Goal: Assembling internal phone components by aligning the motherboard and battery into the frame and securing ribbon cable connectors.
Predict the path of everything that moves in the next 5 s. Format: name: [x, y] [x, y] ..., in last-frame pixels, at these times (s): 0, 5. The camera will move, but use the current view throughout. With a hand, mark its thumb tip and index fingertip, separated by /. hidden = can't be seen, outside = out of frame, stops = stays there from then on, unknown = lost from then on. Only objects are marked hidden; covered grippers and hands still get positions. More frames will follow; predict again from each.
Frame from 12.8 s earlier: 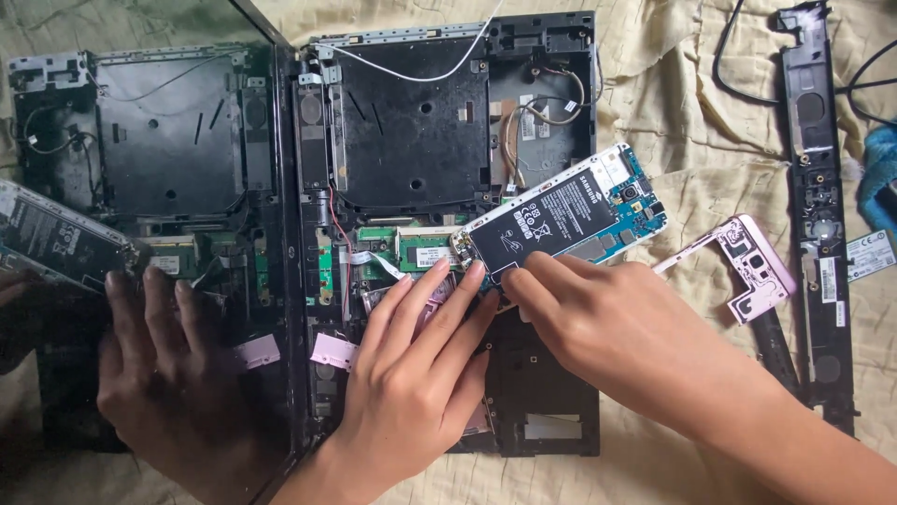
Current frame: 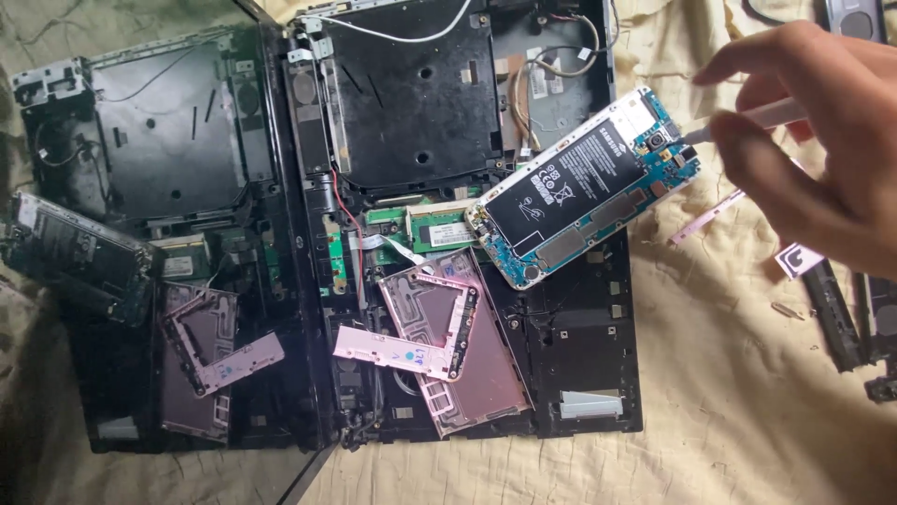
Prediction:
opened Samsung phone with black battery and blue motherboard: [583, 188] [601, 174]
small white-handled screwdriver: [757, 119] [766, 94]
right hand: [725, 107]/[718, 73] [749, 99]/[736, 83]

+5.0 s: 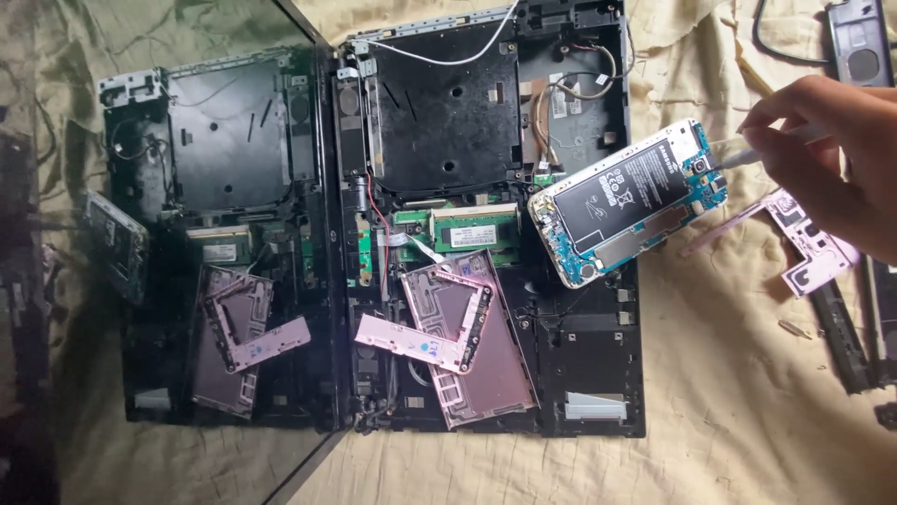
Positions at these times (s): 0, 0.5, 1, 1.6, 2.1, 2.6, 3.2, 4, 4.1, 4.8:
opened Samsung phone with black battery and blue motherboard: [626, 203] [637, 200] [627, 189] [625, 181] [584, 207] [583, 224] stops
small white-handled screwdriver: [788, 140] [799, 137] [782, 124] [787, 126] hidden hidden hidden hidden hidden [719, 201]
right hand: [771, 144]/[759, 129] [770, 147]/[767, 122] [773, 133]/[759, 93] [802, 162]/[778, 109] [706, 209]/[727, 189] [735, 235]/[741, 208] [743, 241]/[735, 199] [739, 218]/[737, 200] [750, 220]/[740, 205] [748, 213]/[737, 197]

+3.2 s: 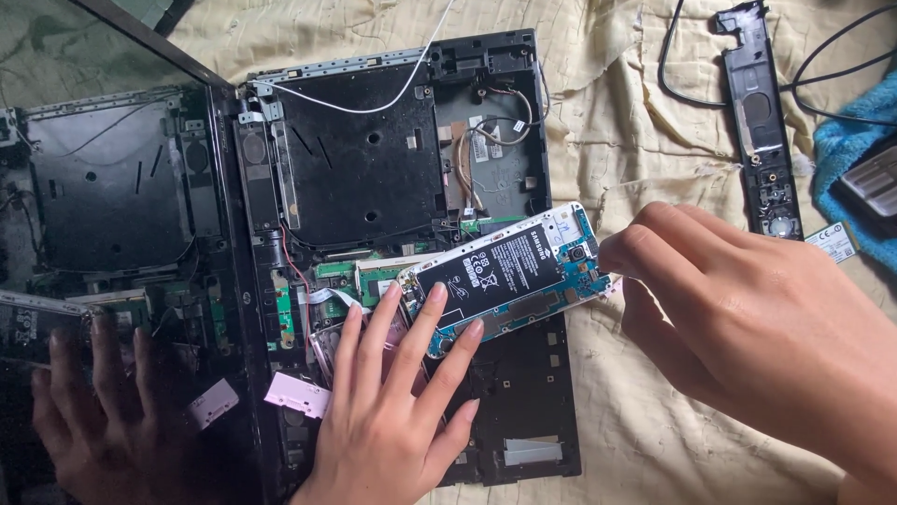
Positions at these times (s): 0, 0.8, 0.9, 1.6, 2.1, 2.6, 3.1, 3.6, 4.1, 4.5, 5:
small white-handled screwdriver: hidden hidden hidden [621, 262] [620, 262] [619, 261] [615, 257] [627, 260] [641, 252] [639, 246] [631, 252]
right hand: [644, 296]/[634, 260] [638, 279]/[635, 262] [648, 278]/[639, 265] [646, 273]/[636, 257] [643, 276]/[632, 259] [641, 273]/[633, 258] [641, 267]/[622, 242] [625, 259]/[627, 249] [625, 255]/[614, 222] [610, 242]/[611, 222] [629, 263]/[611, 230]

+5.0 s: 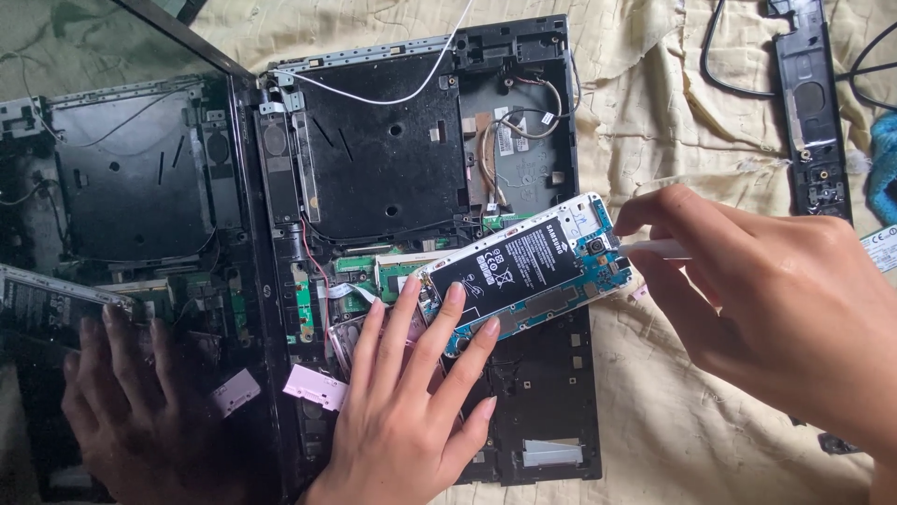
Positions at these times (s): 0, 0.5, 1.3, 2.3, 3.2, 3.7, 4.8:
small white-handled screwdriver: [662, 250] [646, 237] [672, 235] [690, 260] hidden hidden hidden
right hand: [658, 261]/[641, 227] [653, 244]/[636, 233] [661, 251]/[644, 204] [667, 262]/[642, 193] [692, 338]/[596, 244] [680, 351]/[639, 236] [684, 351]/[661, 252]

